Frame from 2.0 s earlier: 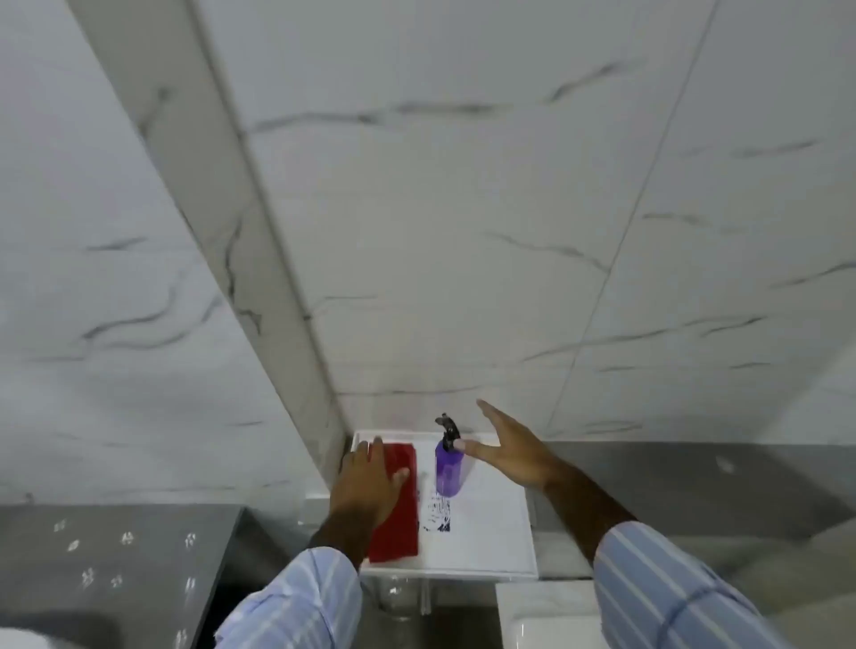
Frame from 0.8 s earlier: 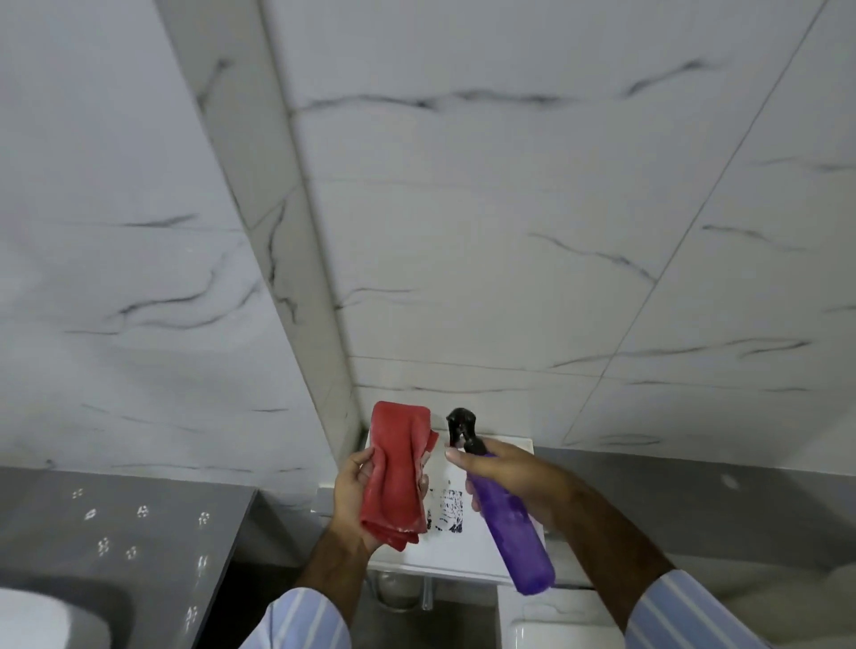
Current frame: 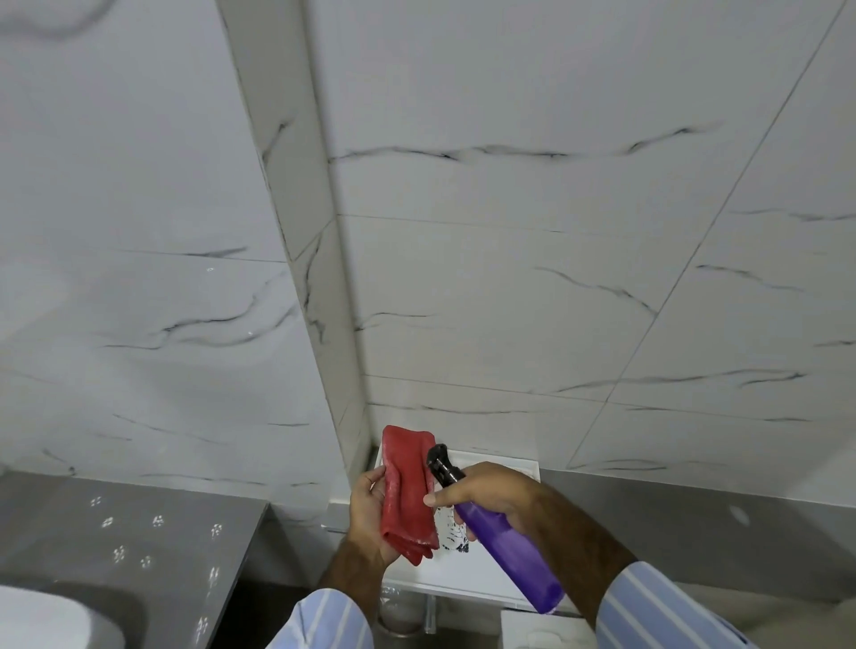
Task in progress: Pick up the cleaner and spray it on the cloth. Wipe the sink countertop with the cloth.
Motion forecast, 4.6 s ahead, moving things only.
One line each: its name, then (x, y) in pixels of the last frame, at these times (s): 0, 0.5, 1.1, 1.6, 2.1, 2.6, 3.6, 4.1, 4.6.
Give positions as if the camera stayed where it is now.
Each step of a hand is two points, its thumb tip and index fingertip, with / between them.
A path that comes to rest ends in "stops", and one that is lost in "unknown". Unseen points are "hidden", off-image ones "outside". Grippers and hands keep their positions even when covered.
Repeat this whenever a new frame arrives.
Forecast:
red cloth: (408, 492) (405, 491) (399, 496) (384, 524) (393, 521) (253, 590) (61, 483) (57, 515) (118, 549)
purple spray bottle: (498, 535) (495, 532) (474, 510) (476, 485) (477, 486) (477, 486) hidden hidden hidden
left hand: (389, 469)/(419, 471) (387, 468)/(417, 467) (384, 472)/(413, 471) (370, 502)/(398, 507) (383, 494)/(407, 499) (237, 580)/(284, 577) (34, 492)/(49, 480) outside outside
right hand: (425, 507)/(443, 504) (429, 503)/(445, 499) (432, 471)/(444, 470) (461, 470)/(467, 469) (490, 527)/(501, 570) (284, 526)/(290, 524) (118, 491)/(107, 482) (89, 513)/(84, 501) (131, 576)/(125, 543)

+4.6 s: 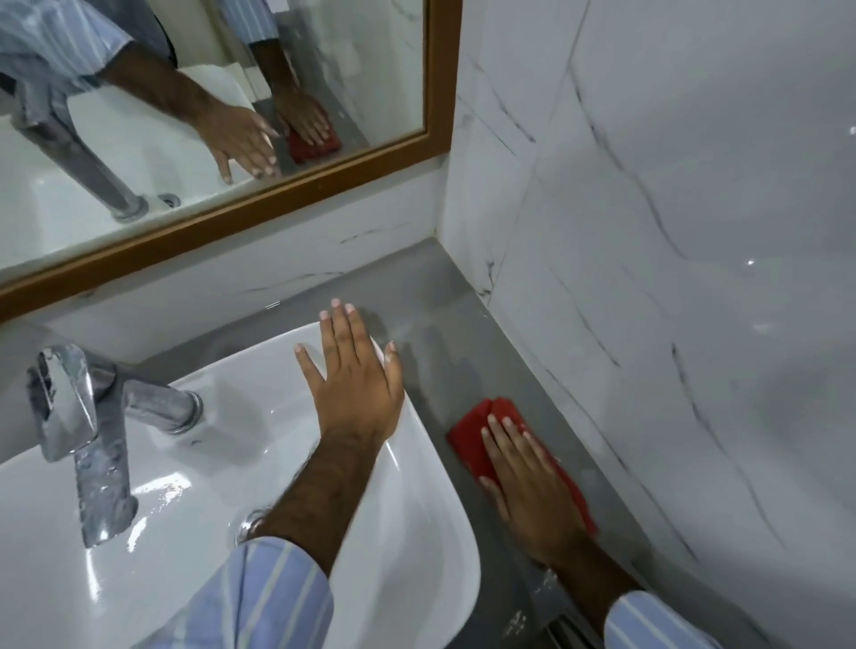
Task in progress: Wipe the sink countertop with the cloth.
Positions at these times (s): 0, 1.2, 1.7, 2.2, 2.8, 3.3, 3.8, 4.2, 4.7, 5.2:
red cloth: (492, 442) (561, 480) (529, 551) outside outside outside outside outside outside outside
left hand: (387, 345)/(347, 313) (389, 354)/(350, 316) outside/(256, 612) outside outside outside unknown
right hand: (484, 477)/(492, 429) (543, 492)/(566, 450) (500, 563)/(539, 525) outside/(423, 634) outside outside outside outside outside outside

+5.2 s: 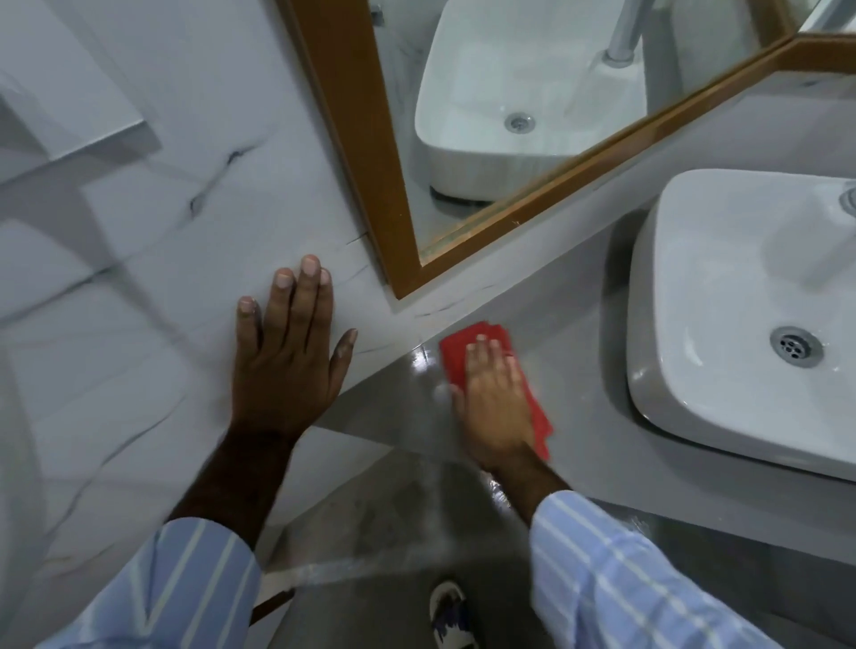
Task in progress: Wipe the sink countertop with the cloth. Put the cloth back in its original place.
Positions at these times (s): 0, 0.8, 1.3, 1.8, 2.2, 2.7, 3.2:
red cloth: (484, 368) (425, 381) (538, 431) (566, 446) (677, 526) outside outside
left hand: (343, 326)/(309, 268) (342, 327)/(308, 269) (394, 352)/(347, 295) (529, 430)/(509, 418) (623, 500)/(614, 482) outside outside
right hand: (453, 382)/(476, 344) (392, 402)/(407, 357) (530, 465)/(529, 405) (588, 472)/(611, 460) (732, 557)/(739, 549) outside outside

